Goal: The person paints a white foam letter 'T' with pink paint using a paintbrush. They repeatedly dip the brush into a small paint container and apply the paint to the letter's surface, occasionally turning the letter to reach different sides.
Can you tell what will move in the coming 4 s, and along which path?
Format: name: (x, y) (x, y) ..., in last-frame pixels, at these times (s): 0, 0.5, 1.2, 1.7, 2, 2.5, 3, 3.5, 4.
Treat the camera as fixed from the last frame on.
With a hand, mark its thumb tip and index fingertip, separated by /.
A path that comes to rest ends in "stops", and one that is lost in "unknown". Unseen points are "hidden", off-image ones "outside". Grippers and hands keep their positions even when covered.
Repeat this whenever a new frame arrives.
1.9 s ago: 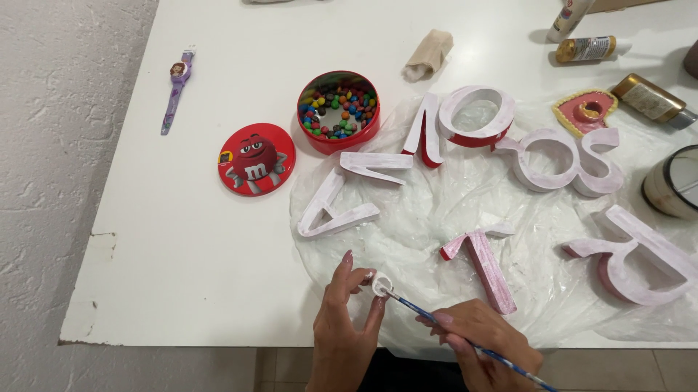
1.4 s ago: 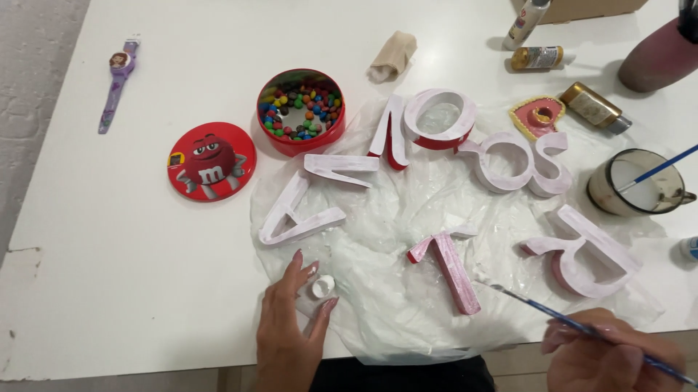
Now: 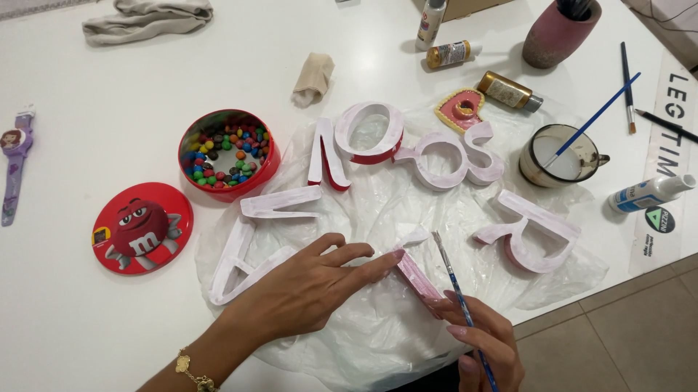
blue paintbrush with paint-stained handle: (468, 317) (481, 312) (491, 320) (554, 307) (522, 262) (470, 221) (461, 219) (456, 220) (467, 218)
left hand: (341, 277)/(396, 251) (380, 280)/(402, 251) (381, 277)/(402, 233) (379, 275)/(395, 239) (369, 314)/(370, 278) (371, 322)/(366, 280) (370, 324)/(367, 276) stops
right hand: (472, 357)/(457, 331) (484, 344)/(467, 322) (504, 347)/(481, 327) (566, 309)/(536, 283) (506, 258)/(493, 259) (452, 233)/(439, 236) (439, 229)/(427, 236) (435, 230)/(423, 236) (447, 225)/(434, 230)

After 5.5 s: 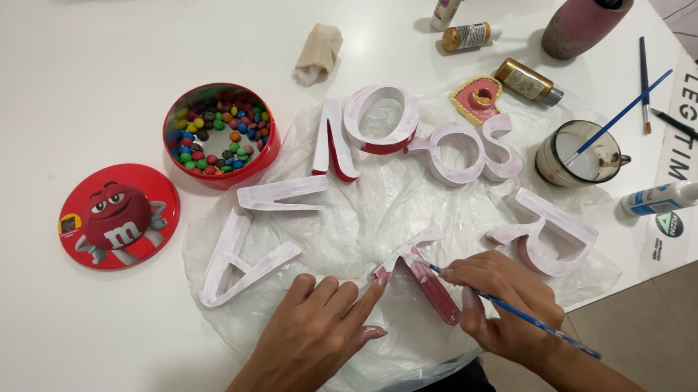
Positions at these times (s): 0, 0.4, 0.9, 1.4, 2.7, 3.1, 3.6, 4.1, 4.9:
blue paintbrush with paint-stained handle: (506, 306) (506, 304) (504, 289) (506, 298) (501, 308) (497, 320) (518, 356) stops
right hand: (469, 278)/(449, 279) (471, 273)/(454, 275) (471, 266)/(457, 264) (470, 271)/(454, 272) (473, 281)/(456, 281) (472, 295)/(461, 293) (490, 321)/(471, 322) (500, 327)/(476, 325) (501, 325)/(478, 323)

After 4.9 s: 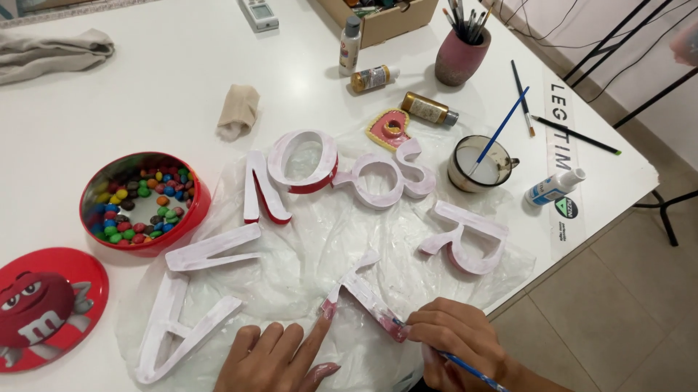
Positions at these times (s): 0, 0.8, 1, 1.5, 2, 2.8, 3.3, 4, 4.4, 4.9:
blue paintbrush with paint-stained handle: (453, 358) (464, 359) (474, 361) (462, 373) (483, 383) (481, 373) (466, 368) (415, 317) (424, 330) (476, 362)
right hand: (430, 334)/(411, 337) (442, 344)/(424, 344) (445, 340)/(430, 345) (437, 352)/(420, 354) (455, 363)/(442, 365) (451, 348)/(438, 352) (439, 343)/(423, 340) (383, 296)/(372, 296) (394, 311)/(385, 313) (429, 330)/(415, 342)

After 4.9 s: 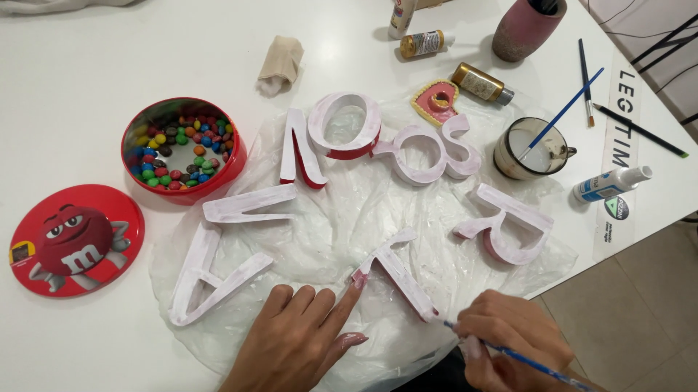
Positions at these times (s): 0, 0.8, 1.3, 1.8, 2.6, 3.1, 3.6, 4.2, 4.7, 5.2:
blue paintbrush with paint-stained handle: (515, 355) (502, 343) (490, 311) (495, 325) (558, 358) (541, 311) (535, 297) (509, 265) (497, 273) (539, 325)
right hand: (466, 317)/(449, 326) (463, 312)/(444, 315) (454, 283)/(434, 279) (465, 299)/(442, 300) (509, 335)/(487, 337) (506, 300)/(485, 302) (504, 294)/(482, 297) (463, 260)/(448, 252) (448, 264)/(440, 261) (482, 306)/(469, 308)

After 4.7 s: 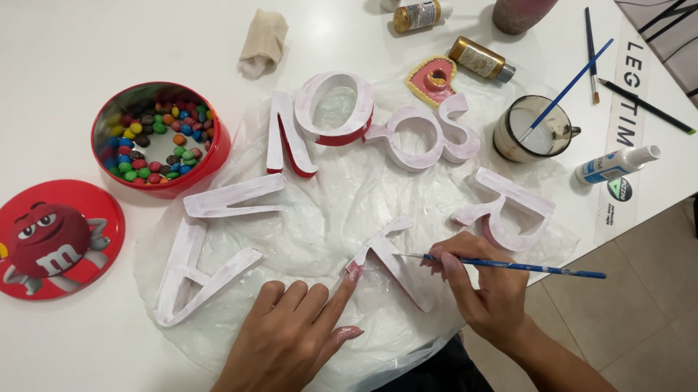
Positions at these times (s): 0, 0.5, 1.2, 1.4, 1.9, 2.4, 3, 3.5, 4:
blue paintbrush with paint-stained handle: (498, 265) (543, 317) (480, 293) (508, 325) (499, 323) (499, 342) (517, 370) (545, 336) (552, 282)
left hand: (363, 328)/(356, 269) (362, 326)/(357, 268) (364, 329)/(357, 268) (363, 327)/(356, 268) (363, 327)/(356, 268) (362, 327)/(355, 266) (361, 326)/(354, 267) (361, 321)/(351, 264) (333, 293)/(346, 257)
right hand: (447, 256)/(438, 252) (482, 299)/(469, 300) (428, 271)/(417, 272) (451, 299)/(436, 299) (441, 289)/(424, 282) (447, 309)/(433, 306) (476, 341)/(461, 335) (515, 312)/(485, 306) (519, 265)/(492, 259)

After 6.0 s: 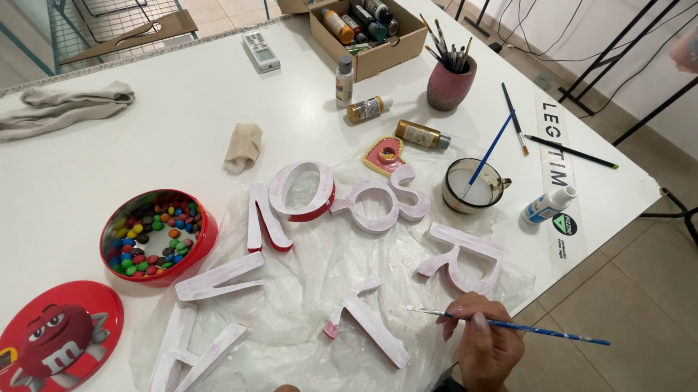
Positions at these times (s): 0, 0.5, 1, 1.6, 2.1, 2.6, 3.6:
blue paintbrush with paint-stained handle: (506, 324) (505, 325) (510, 326) (502, 313) (402, 274) (387, 270) (391, 269)
right hand: (479, 312)/(457, 310) (477, 312)/(456, 312) (481, 312)/(460, 311) (465, 303)/(462, 299) (386, 283)/(375, 295) (371, 282)/(362, 298) (369, 281)/(365, 294)

